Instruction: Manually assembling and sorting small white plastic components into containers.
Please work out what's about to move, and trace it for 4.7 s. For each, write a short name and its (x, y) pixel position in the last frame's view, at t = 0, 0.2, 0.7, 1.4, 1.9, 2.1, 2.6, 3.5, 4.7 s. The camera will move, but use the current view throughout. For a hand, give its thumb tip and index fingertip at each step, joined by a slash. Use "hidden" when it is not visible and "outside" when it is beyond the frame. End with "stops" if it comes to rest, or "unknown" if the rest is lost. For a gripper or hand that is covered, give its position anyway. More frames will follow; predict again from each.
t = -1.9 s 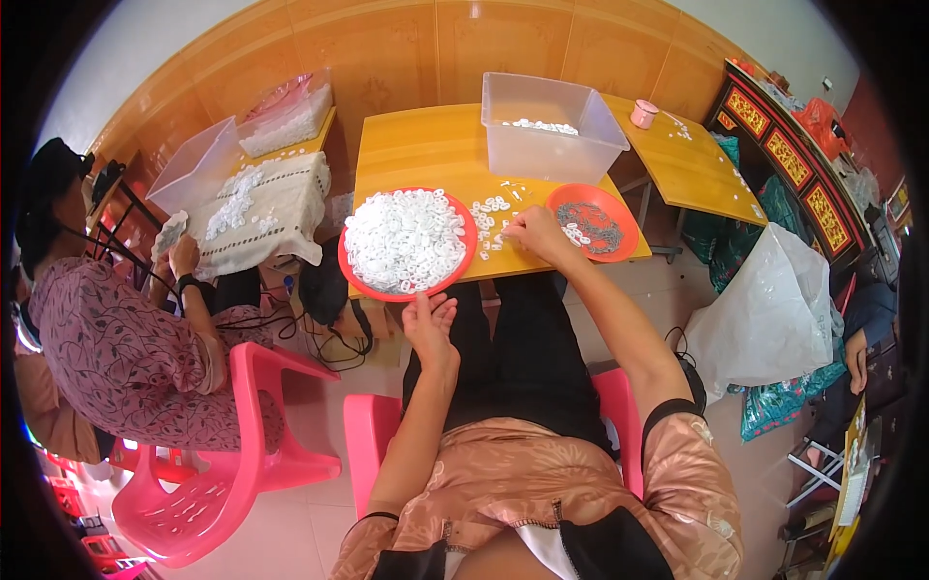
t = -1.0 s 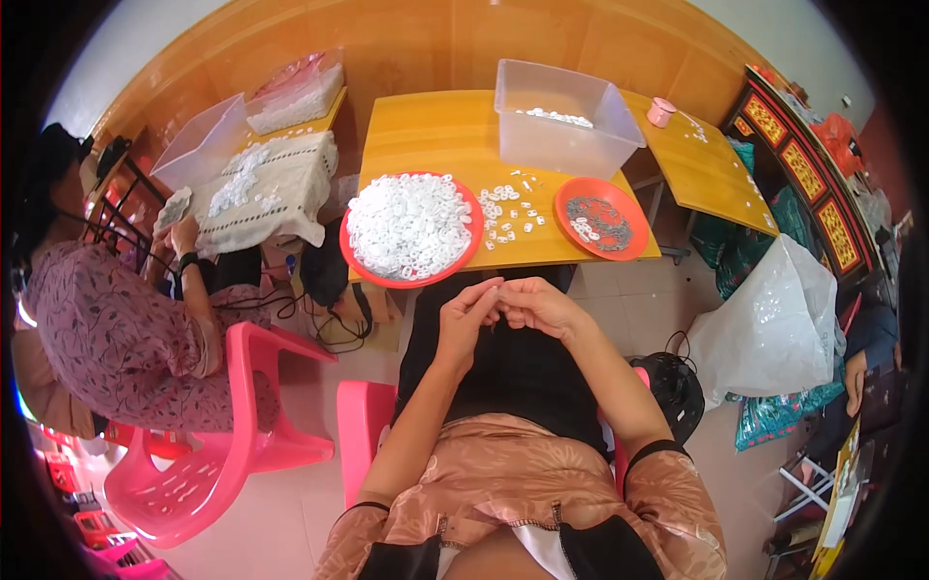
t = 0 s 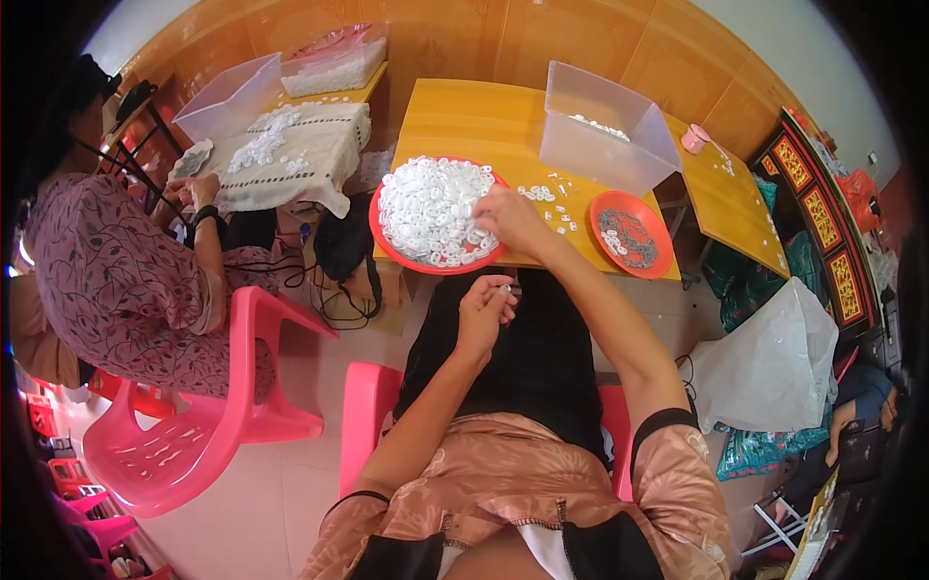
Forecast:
small white plastic insert: (507, 290) (512, 294) (513, 296) (513, 291) (515, 291) (516, 293) (511, 286) (499, 271) (519, 286)
left hand: (508, 288)/(513, 282) (513, 292)/(518, 286) (515, 294)/(521, 287) (516, 291)/(521, 285) (516, 292)/(523, 284) (517, 294)/(523, 287) (517, 291)/(522, 289) (498, 270)/(501, 263) (521, 287)/(520, 248)
right hand: (482, 224)/(482, 218) (476, 229)/(475, 225) (448, 248)/(448, 245) (466, 240)/(466, 239) (460, 233)/(463, 228) (461, 248)/(464, 245) (456, 248)/(461, 246) (518, 274)/(525, 265) (550, 287)/(538, 286)

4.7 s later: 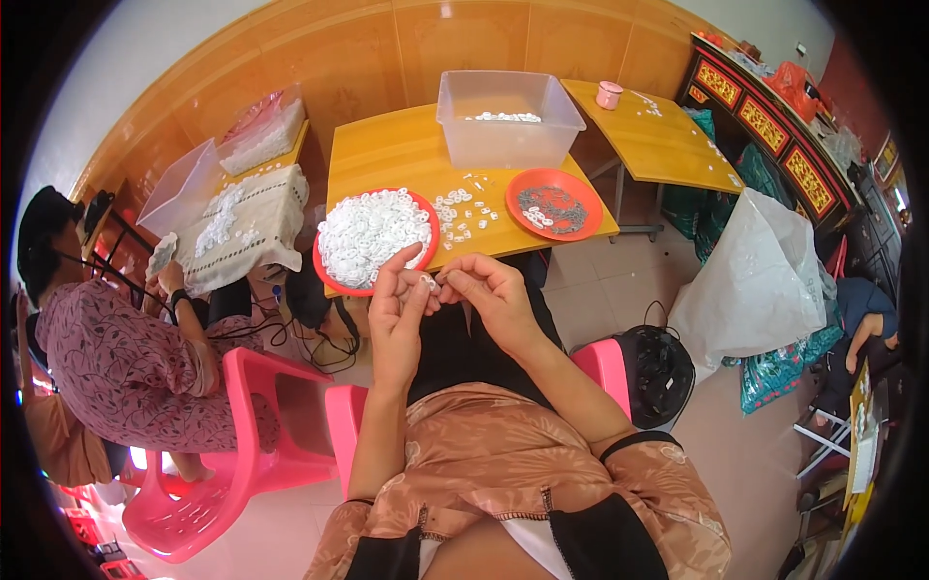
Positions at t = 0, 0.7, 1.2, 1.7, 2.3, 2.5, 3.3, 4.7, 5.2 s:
small white plastic insert: (428, 281) (433, 287) (435, 288) (437, 291) (435, 291) (437, 287) (379, 270) (426, 283) (426, 298)
left hand: (428, 281)/(421, 249) (436, 289)/(422, 246) (438, 290)/(422, 246) (438, 291)/(422, 252) (436, 291)/(416, 257) (439, 290)/(420, 256) (378, 272)/(372, 264) (424, 286)/(404, 262) (427, 298)/(406, 266)
right hand: (458, 274)/(449, 276) (455, 280)/(443, 280) (453, 282)/(441, 282) (452, 287)/(445, 285) (447, 289)/(442, 286) (450, 289)/(443, 283) (462, 201)/(462, 204) (457, 284)/(445, 264) (469, 280)/(457, 258)

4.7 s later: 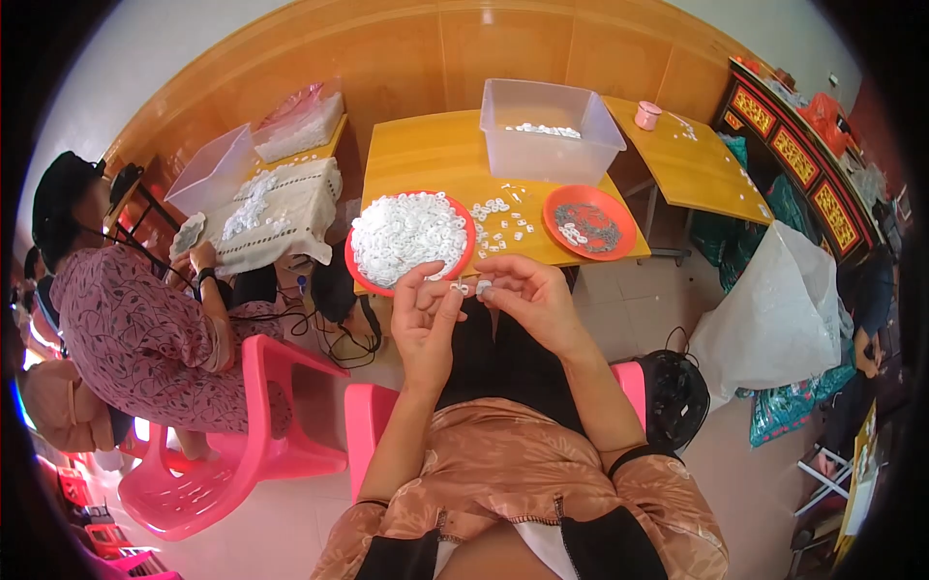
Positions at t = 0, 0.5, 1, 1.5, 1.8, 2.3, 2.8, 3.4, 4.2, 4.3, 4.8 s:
small white plastic insert: (460, 289) (460, 304) (473, 316) (470, 313) (480, 307) (479, 320) (472, 304) hidden hidden hidden hidden
round white plastic housing: (483, 289) (490, 290) (490, 293) (486, 299) (486, 301) (485, 314) (476, 300) stops
left hand: (459, 291)/(440, 266) (461, 303)/(443, 269) (475, 314)/(450, 273) (473, 313)/(448, 273) (485, 313)/(458, 273) (492, 323)/(501, 294) (475, 305)/(484, 286) (472, 297)/(487, 281) (472, 298)/(489, 276) stops
right hand: (491, 293)/(481, 272) (504, 290)/(493, 267) (508, 297)/(498, 276) (503, 303)/(491, 287) (504, 303)/(495, 287) (507, 311)/(528, 294) (498, 301)/(492, 308) (491, 309)/(492, 297) (479, 313)/(491, 284) (479, 314)/(491, 285) (476, 316)/(490, 303)

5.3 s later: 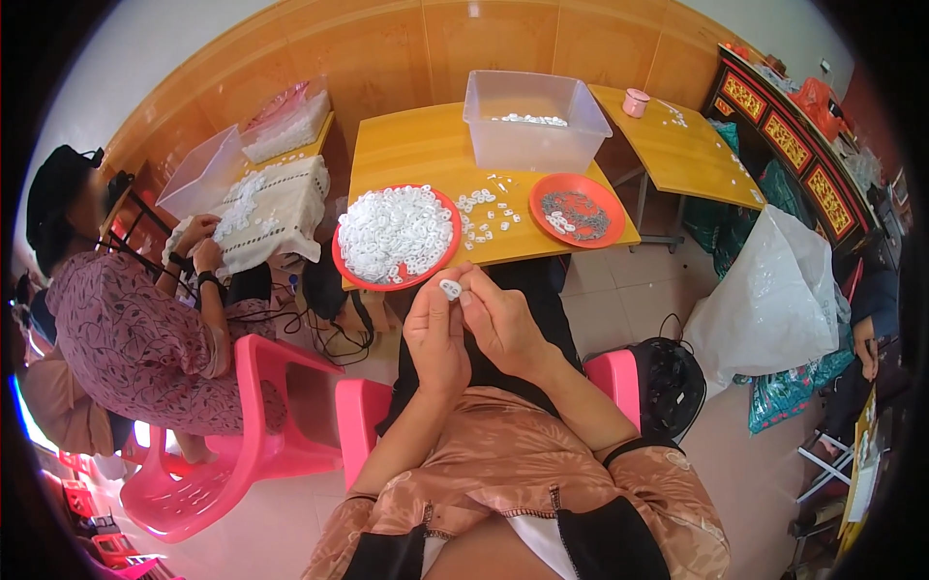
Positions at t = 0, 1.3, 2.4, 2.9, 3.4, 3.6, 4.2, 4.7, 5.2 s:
round white plastic housing: (450, 289) (511, 89) hidden hidden hidden hidden hidden hidden hidden
small white plastic insert: hidden hidden hidden hidden hidden hidden hidden (445, 276) (343, 264)
left hand: (437, 289)/(457, 268) (401, 270)/(408, 259) (361, 271)/(363, 261) (356, 272)/(358, 263) unknown
right hand: (467, 299)/(465, 286) (517, 125)/(522, 143) (490, 218)/(495, 215) (487, 221)/(489, 219) (487, 225)/(489, 219) (484, 237)/(485, 232) (474, 242)/(477, 243) (455, 269)/(443, 255) (416, 264)/(419, 263)

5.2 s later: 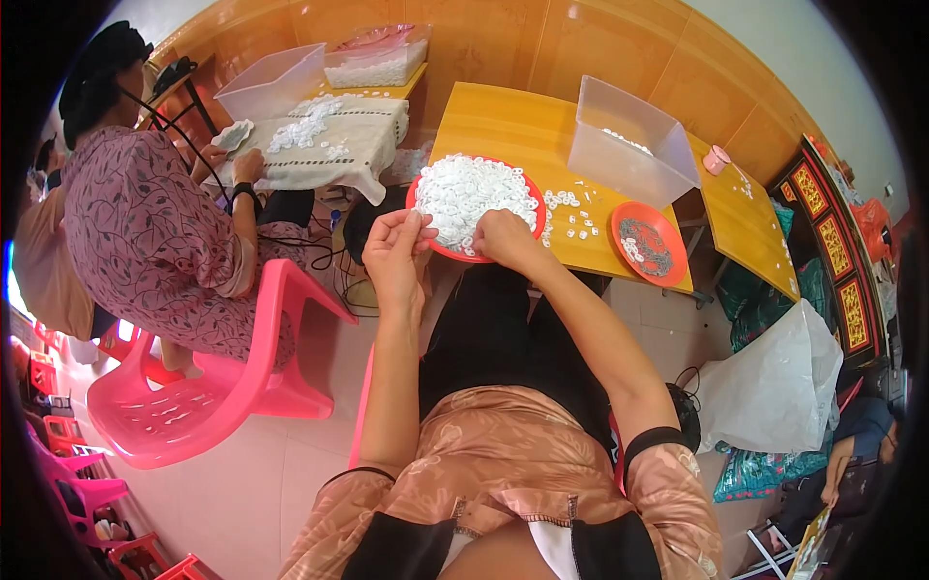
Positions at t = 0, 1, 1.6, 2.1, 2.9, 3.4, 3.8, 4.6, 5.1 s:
small white plastic insert: (425, 219) hidden hidden (526, 261) (534, 269) (538, 273) (544, 279) (498, 243) (493, 244)
left hand: (418, 215)/(416, 213) (452, 229)/(454, 219) (519, 262)/(521, 260) (527, 265)/(530, 250) (535, 276)/(537, 262) (539, 279)/(542, 265) (542, 283)/(545, 272) (500, 251)/(499, 238) (494, 249)/(492, 236)
right hand: (485, 241)/(487, 241) (497, 240)/(503, 237) (537, 278)/(548, 266) (559, 280)/(559, 271) (556, 283)/(553, 275) (558, 283)/(554, 278) (560, 284)/(557, 280) (594, 234)/(593, 229) (551, 210)/(552, 212)

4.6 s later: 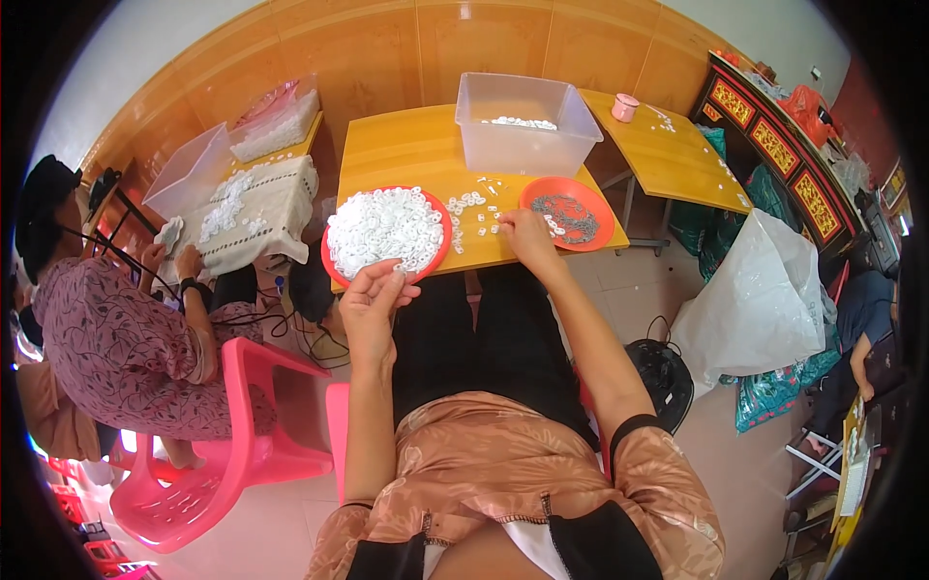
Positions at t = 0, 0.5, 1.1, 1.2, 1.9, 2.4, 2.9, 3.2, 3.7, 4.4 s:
small white plastic insert: (399, 268) (396, 270) (398, 270) (397, 271) (441, 280) (463, 292) (462, 287) (443, 280) (441, 279) (449, 285)
round white plastic housing: hidden hidden hidden hidden (450, 265) (471, 269) (467, 263) (460, 270) (460, 275) (456, 281)
left hand: (402, 275)/(400, 263) (396, 275)/(394, 262) (400, 274)/(398, 263) (401, 275)/(399, 264) (441, 285)/(436, 255) (463, 301)/(463, 268) (465, 294)/(462, 264) (445, 285)/(444, 270) (444, 285)/(443, 271) (451, 288)/(448, 281)
right hand: (507, 224)/(506, 219) (463, 215)/(465, 216) (455, 215)/(461, 215) (456, 216)/(462, 216) (465, 257)/(453, 257) (481, 264)/(470, 251) (481, 261)/(472, 245) (474, 266)/(467, 255) (473, 270)/(466, 261) (470, 280)/(463, 267)

